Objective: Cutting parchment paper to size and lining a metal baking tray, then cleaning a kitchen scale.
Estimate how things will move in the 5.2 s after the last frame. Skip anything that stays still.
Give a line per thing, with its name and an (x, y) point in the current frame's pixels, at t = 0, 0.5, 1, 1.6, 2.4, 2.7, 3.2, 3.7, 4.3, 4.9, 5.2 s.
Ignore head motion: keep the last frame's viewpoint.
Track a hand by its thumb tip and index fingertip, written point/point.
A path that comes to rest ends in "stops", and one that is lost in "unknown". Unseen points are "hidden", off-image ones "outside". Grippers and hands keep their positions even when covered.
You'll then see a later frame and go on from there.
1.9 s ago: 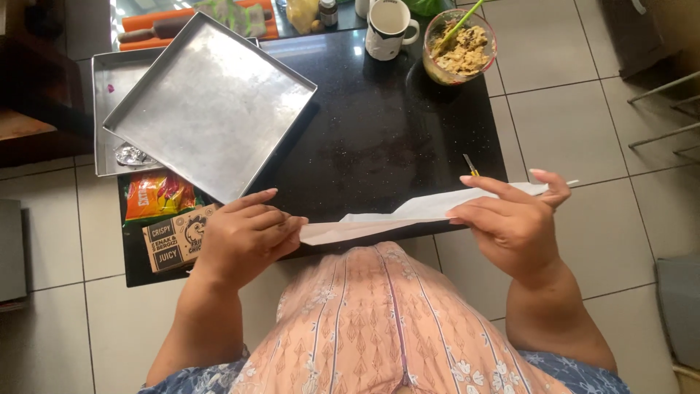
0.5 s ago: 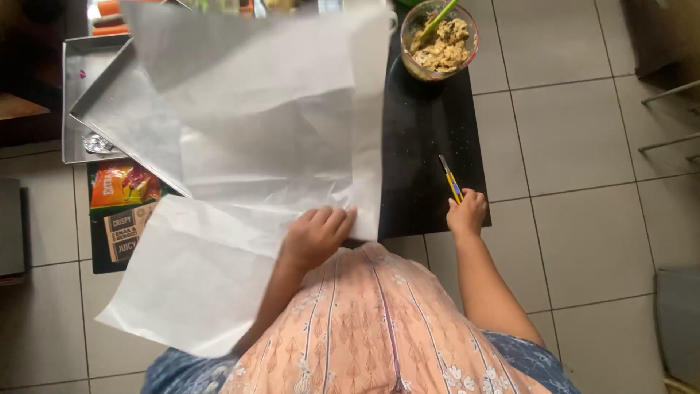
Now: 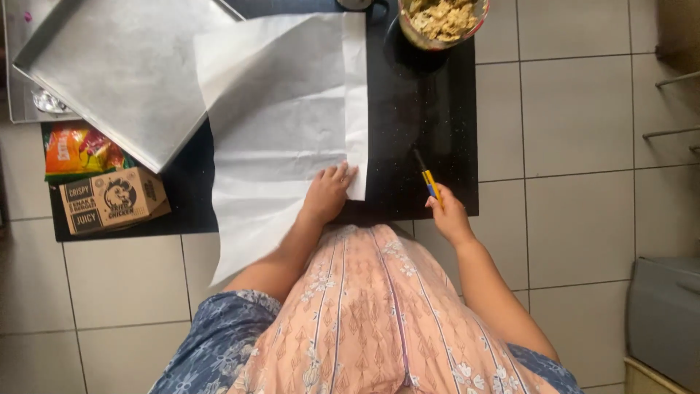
large white parchment sheet: (282, 120) (289, 111) (304, 101) (297, 103) (293, 98) stops
yellow utility knife: (430, 181) (407, 199) (404, 222) (373, 220) (374, 219) (374, 221) (375, 212) (381, 179) (389, 116) (399, 43) (406, 72)
left hand: (341, 192)/(355, 167) (351, 177)/(366, 166) (350, 176)/(369, 170) (349, 182)/(365, 172) (370, 193)/(372, 137) (364, 203)/(372, 140) (363, 200)/(371, 137) (364, 201)/(370, 137) (362, 199)/(370, 137) (361, 197)/(370, 136) (356, 168)/(372, 153)
right hand: (432, 198)/(433, 187) (412, 212)/(408, 208) (408, 238)/(410, 230) (377, 239)/(381, 221) (374, 244)/(378, 222) (378, 245)/(379, 222) (378, 239)/(378, 215) (386, 202)/(385, 178) (397, 137)/(394, 115) (403, 71)/(401, 45) (407, 94)/(411, 73)

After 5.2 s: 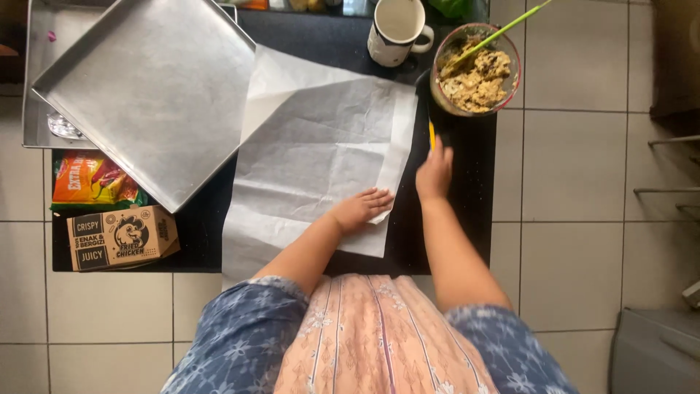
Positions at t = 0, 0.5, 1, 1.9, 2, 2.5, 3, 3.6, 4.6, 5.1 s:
large white parchment sheet: (317, 159) (317, 159) (321, 173) (323, 170) (323, 166) (341, 159) (337, 164) stops
yellow utility knife: (432, 134) (430, 227) (400, 226) (399, 225) (403, 215) (440, 200) (395, 199) (397, 185) (402, 180) (403, 179)
narrow parchment strip: (396, 153) (322, 33) (336, 83) (336, 83) hidden hidden hidden hidden hidden hidden
left hand: (373, 218)/(391, 205) (277, 38)/(278, 34) (244, 242)/(218, 231) (224, 221)/(239, 217) (257, 219)/(250, 203) (310, 264)/(318, 240) (311, 252)/(316, 223) (313, 264)/(312, 224) (313, 268)/(320, 229) (311, 274)/(321, 229)
right hand: (431, 153)/(437, 134) (432, 243)/(430, 237) (397, 236)/(402, 235) (391, 237)/(401, 232) (392, 231)/(404, 225) (420, 212)/(442, 209) (381, 212)/(396, 205) (378, 213)/(407, 193) (384, 211)/(412, 188) (383, 215)/(412, 191)

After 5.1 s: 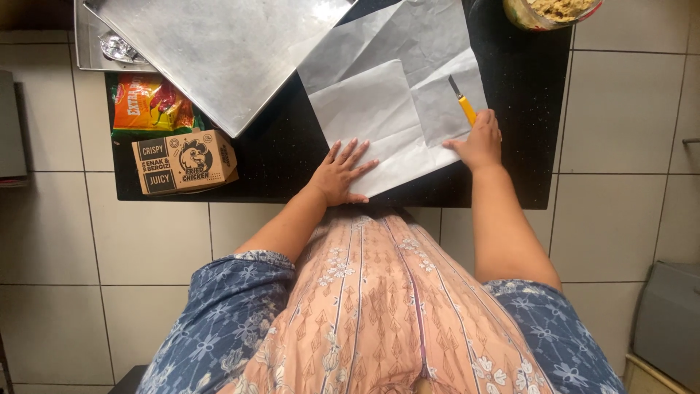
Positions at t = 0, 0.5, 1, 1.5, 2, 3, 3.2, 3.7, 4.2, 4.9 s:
large white parchment sheet: (394, 90) (399, 94) (395, 95) (398, 96) (390, 93) (393, 86) (394, 73) (395, 77) (394, 91) (402, 92)
yellow utility knife: (466, 107) (422, 201) (509, 166) (510, 157) (437, 148) (461, 135) (480, 158) (478, 205) (449, 212) (455, 208)
left hand: (369, 205)/(378, 161) (369, 206)/(377, 160) (368, 206)/(378, 162) (373, 206)/(389, 179) (371, 210)/(386, 187) (369, 206)/(368, 195) (402, 190)/(405, 181) (390, 166)/(412, 152) (413, 173)/(438, 160) (451, 184)/(473, 155)
right hand: (442, 147)/(475, 120) (401, 199)/(391, 180) (489, 163)/(481, 143) (503, 153)/(500, 148) (440, 153)/(445, 146) (454, 144)/(458, 142) (474, 164)/(477, 162) (476, 212)/(482, 207) (454, 231)/(458, 211) (448, 227)/(458, 209)

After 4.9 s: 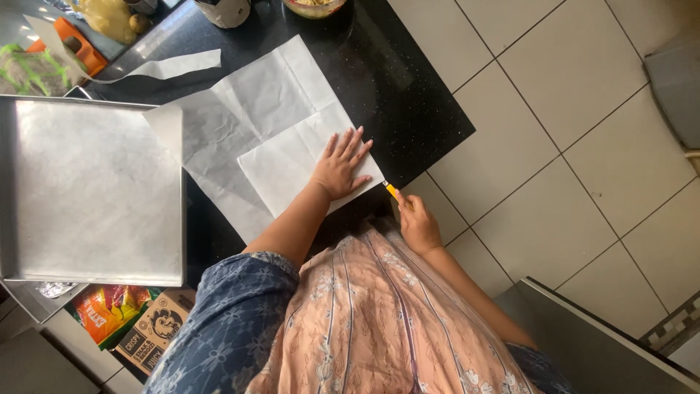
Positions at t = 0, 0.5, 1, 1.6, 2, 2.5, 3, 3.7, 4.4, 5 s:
yellow utility knife: (393, 192) (396, 185) (372, 139) (322, 47) (365, 80) (365, 115) (208, 51) (208, 346) outside outside
narrow parchment strip: (170, 67) (170, 67) (170, 67) (170, 67) (170, 67) (170, 67) (175, 65) (195, 295) outside outside
wide parchment offcut: hidden hidden hidden hidden (310, 174) (324, 179) (324, 223) (262, 333) outside outside
left hand: (372, 178)/(370, 140) (371, 179)/(360, 137) (370, 180)/(354, 136) (369, 182)/(353, 138) (330, 151)/(302, 126) (328, 166)/(300, 134) (305, 229)/(287, 238) (232, 367)/(197, 384) outside outside
right hand: (400, 210)/(395, 191) (406, 203)/(396, 183) (388, 152)/(373, 137) (340, 58)/(323, 44) (370, 86)/(378, 93) (366, 131)/(359, 120) (227, 73)/(202, 38) (214, 352)/(194, 361) outside outside

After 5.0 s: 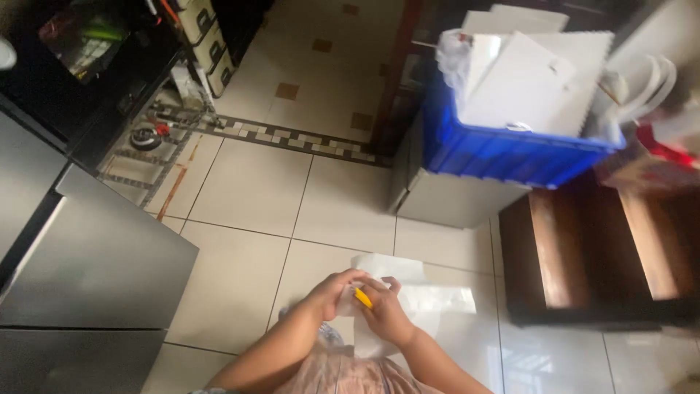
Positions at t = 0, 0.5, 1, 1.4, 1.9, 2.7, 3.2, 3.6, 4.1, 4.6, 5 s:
yellow utility knife: (362, 297) (405, 176) (502, 158) (495, 144) (384, 69) outside hidden hidden hidden outside outside
narrow parchment strip: (437, 299) (448, 124) (449, 65) (444, 124) hidden hidden hidden hidden hidden hidden hidden
wide parchment offcut: (388, 301) (427, 149) (533, 65) (501, 120) hidden hidden hidden hidden hidden hidden hidden
left hand: (360, 271)/(369, 277) (402, 161)/(412, 160) (489, 82)/(497, 66) (481, 125)/(483, 116) (340, 71)/(341, 62) (129, 62)/(113, 58) outside outside outside outside outside
right hand: (364, 307)/(354, 300) (401, 172)/(397, 159) (495, 133)/(489, 135) (487, 134)/(487, 136) (384, 66)/(381, 67) outside outside outside outside outside outside

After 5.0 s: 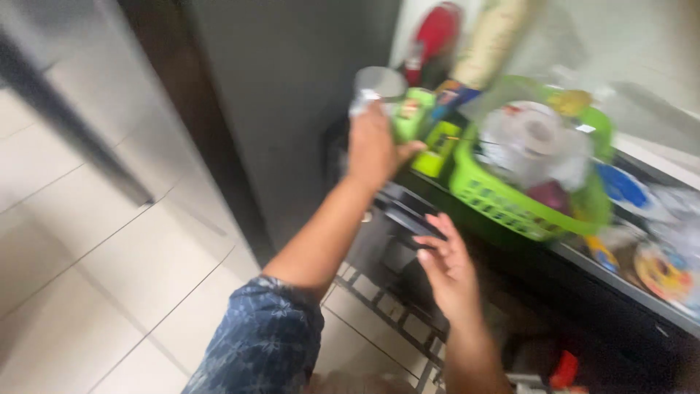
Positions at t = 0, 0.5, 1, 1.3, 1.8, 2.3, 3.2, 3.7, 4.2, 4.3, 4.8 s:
left hand: (423, 148)/(375, 99) (222, 310)/(236, 296) outside (20, 378)/(14, 380) outside outside outside outside outside outside outside
right hand: (422, 255)/(439, 218) (268, 275)/(255, 267) (19, 313)/(17, 331) outside outside outside outside outside outside outside outside

